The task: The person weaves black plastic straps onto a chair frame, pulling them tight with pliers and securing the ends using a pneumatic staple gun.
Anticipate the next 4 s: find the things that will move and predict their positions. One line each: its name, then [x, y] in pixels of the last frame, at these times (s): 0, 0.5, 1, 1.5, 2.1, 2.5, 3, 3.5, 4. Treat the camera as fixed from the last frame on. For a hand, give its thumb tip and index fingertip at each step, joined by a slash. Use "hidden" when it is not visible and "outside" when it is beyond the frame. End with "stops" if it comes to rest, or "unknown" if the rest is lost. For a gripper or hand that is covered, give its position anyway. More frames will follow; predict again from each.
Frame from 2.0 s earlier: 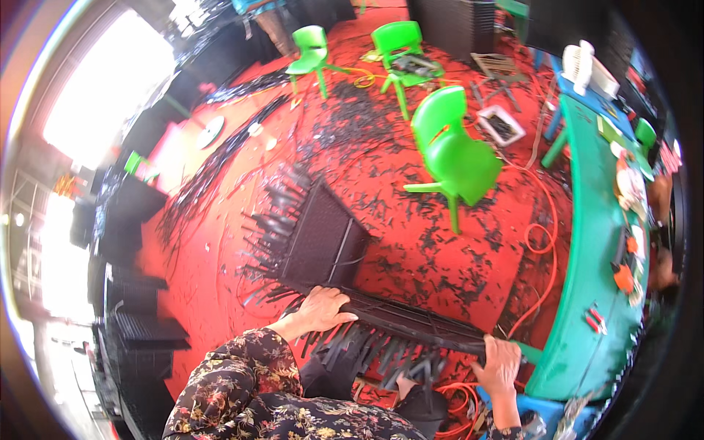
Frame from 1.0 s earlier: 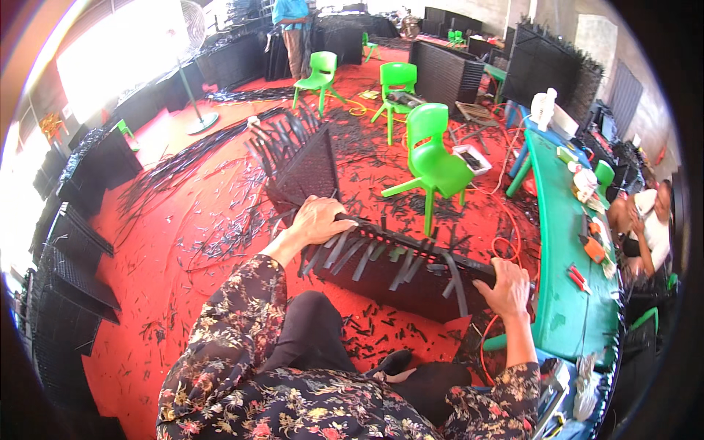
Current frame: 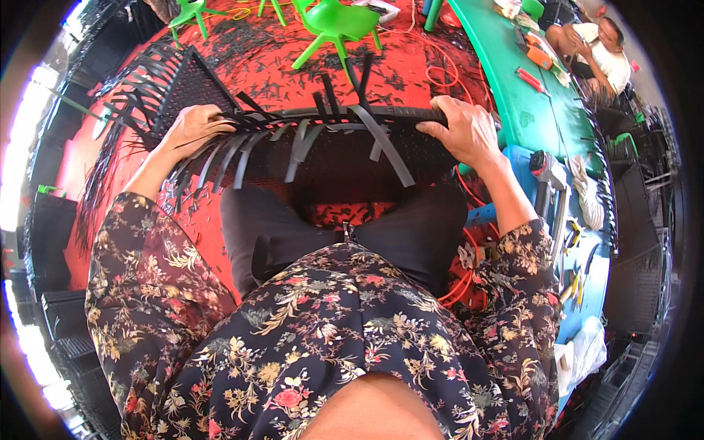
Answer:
black woven chair frame: [292, 143] [293, 152] [293, 150] [306, 155] [310, 169] [312, 172] [312, 170] [315, 165] [307, 172]
left hand: [233, 125]/[218, 125] [295, 286]/[302, 275] [369, 121]/[376, 96] [364, 121]/[372, 113] [385, 136]/[379, 122] [381, 144]/[372, 126] [368, 145]/[363, 127] [371, 137]/[362, 122] [369, 141]/[360, 122]
right hand: [418, 125]/[439, 106] [374, 143]/[378, 122] [384, 105]/[395, 109] [393, 94]/[389, 110] [406, 92]/[411, 122] [374, 62]/[395, 87] [359, 102]/[376, 102] [382, 55]/[396, 85] [366, 52]/[389, 71]

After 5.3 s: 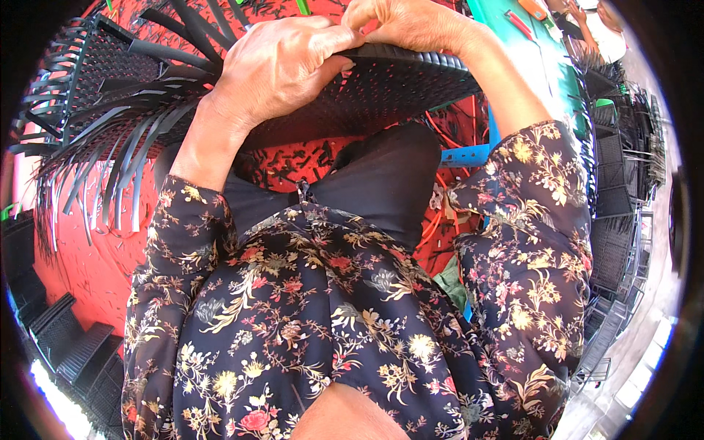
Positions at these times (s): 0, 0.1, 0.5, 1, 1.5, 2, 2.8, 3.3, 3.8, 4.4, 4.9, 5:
black woven chair frame: [269, 99] [268, 99] [264, 98] [263, 102] [261, 104] [261, 103] [255, 106] [259, 97] [264, 103] [314, 92] [315, 85] [296, 89]
gray pneumatic staple gun: [539, 137] [539, 137] [539, 137] [539, 137] [539, 137] [539, 137] [539, 137] [539, 137] [539, 137] [539, 137] [529, 165] [530, 153]
left hand: [336, 61]/[354, 36] [337, 62]/[355, 36] [332, 67]/[355, 39] [336, 70]/[363, 41] [342, 74]/[368, 45] [335, 61]/[358, 36] [335, 60]/[338, 41] [349, 62]/[334, 40] [338, 68]/[338, 39] [338, 40]/[340, 26] [338, 35]/[331, 21] [354, 45]/[351, 27]
right hand: [354, 44]/[341, 43] [362, 39]/[352, 38] [359, 27]/[347, 26] [363, 53]/[346, 48] [366, 55]/[355, 52] [385, 31]/[387, 20] [365, 50]/[379, 47] [358, 17]/[362, 16] [334, 35]/[341, 40] [398, 52]/[409, 29] [517, 133]/[545, 141] [511, 141]/[535, 151]

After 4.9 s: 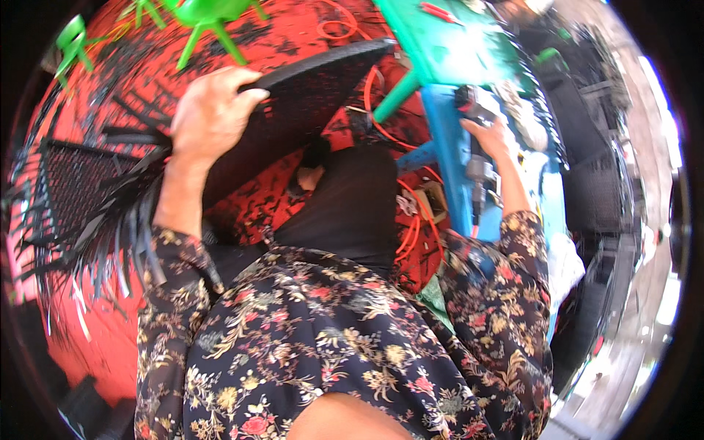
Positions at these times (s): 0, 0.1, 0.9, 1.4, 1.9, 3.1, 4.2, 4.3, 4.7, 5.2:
black woven chair frame: [253, 143] [237, 152] [196, 171] [194, 181] [199, 184] [257, 126] [224, 139] [210, 150] [196, 156] [195, 159]
gray pneumatic staple gun: [481, 148] [480, 136] [355, 126] [251, 153] [252, 168] [496, 134] [475, 143] stops
yellow-handled cutting pliers: [519, 161] [519, 161] [519, 161] [519, 161] [519, 161] [519, 161] [525, 108] [428, 70] [304, 73] [402, 46]
left hand: [260, 91]/[251, 78] [276, 97]/[269, 80] [285, 95]/[286, 76] [291, 93]/[295, 74] [295, 100]/[300, 81] [196, 101]/[207, 77] [226, 92]/[236, 39] [222, 95]/[234, 39] [236, 102]/[248, 34] [231, 94]/[240, 30]
right hand: [461, 121]/[493, 118] [459, 130]/[487, 131] [443, 149]/[425, 114] [390, 145]/[376, 117] [380, 151]/[374, 133] [454, 129]/[482, 119] [501, 117]/[516, 84] [433, 101]/[434, 52] [351, 88]/[333, 50] [402, 73]/[398, 38]

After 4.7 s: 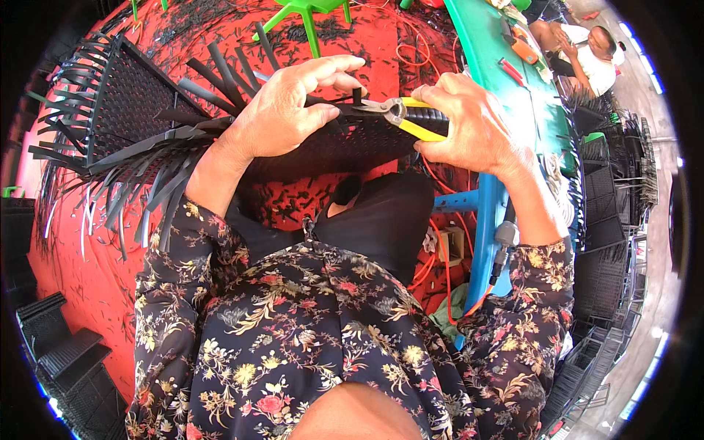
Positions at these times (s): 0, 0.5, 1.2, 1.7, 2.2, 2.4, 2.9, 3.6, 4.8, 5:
black woven chair frame: [280, 143] [280, 146] [270, 144] [270, 149] [270, 140] [272, 136] [262, 144] [271, 150] [285, 146] [279, 147]
yellow-handled cutting pliers: [405, 114] [479, 116] [515, 182] [535, 234] [535, 234] [535, 234] [535, 234] hidden hidden hidden
left hand: [332, 111]/[364, 58] [334, 104]/[359, 51] [332, 67]/[345, 36] [317, 64]/[298, 7] [347, 105]/[366, 77] [380, 146]/[391, 126] [362, 123]/[349, 106] [370, 132]/[350, 117] [346, 125]/[367, 105] [342, 121]/[367, 101]
right hand: [426, 136]/[421, 97] [466, 134]/[472, 103] [478, 152]/[482, 137] [346, 107]/[355, 96] [373, 89]/[370, 92] [384, 87]/[379, 97] [395, 76]/[385, 98] [383, 42]/[388, 70] [369, 89]/[349, 78] [379, 74]/[368, 69]

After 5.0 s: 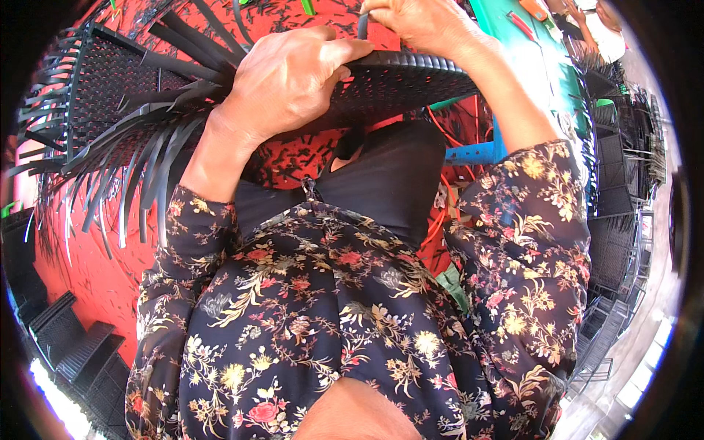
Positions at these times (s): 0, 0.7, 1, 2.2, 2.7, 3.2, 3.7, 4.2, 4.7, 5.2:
black woven chair frame: [264, 104] [261, 104] [246, 109] [261, 105] [278, 89] [281, 92] [276, 90] stops
left hand: [334, 68]/[362, 43] [353, 70]/[377, 47] [361, 73]/[379, 52] [350, 70]/[378, 46] [351, 61]/[366, 42] [341, 70]/[355, 51] [339, 65]/[360, 40] stops
right hand: [375, 17]/[361, 13] [385, 40]/[383, 38] [391, 55]/[376, 48] [390, 49]/[374, 49] [392, 53]/[371, 49] [375, 50]/[361, 42] [369, 38]/[361, 32] [362, 40]/[357, 34] [361, 46]/[353, 37] [361, 51]/[346, 38]

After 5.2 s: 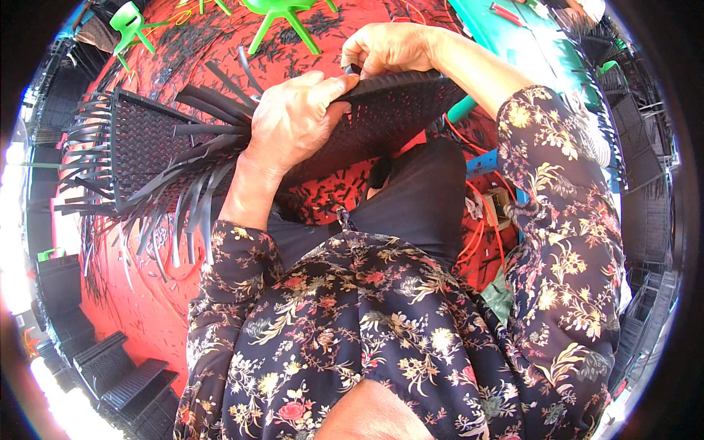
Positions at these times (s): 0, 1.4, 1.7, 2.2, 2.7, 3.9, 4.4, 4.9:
black woven chair frame: [292, 137] [283, 143] [282, 138] [291, 155] [278, 160] [283, 163] [283, 164] [286, 157]
left hand: [342, 110]/[351, 82] [348, 108]/[360, 83] [354, 109]/[365, 82] [353, 115]/[371, 86] [351, 121]/[364, 99] [344, 115]/[354, 101] [338, 115]/[352, 99] [323, 107]/[316, 104]
right hand: [358, 87]/[343, 78] [377, 88]/[346, 92] [382, 88]/[346, 90] [377, 98]/[343, 93] [380, 98]/[346, 85] [387, 93]/[364, 91] [381, 89]/[354, 89] [350, 99]/[342, 70]

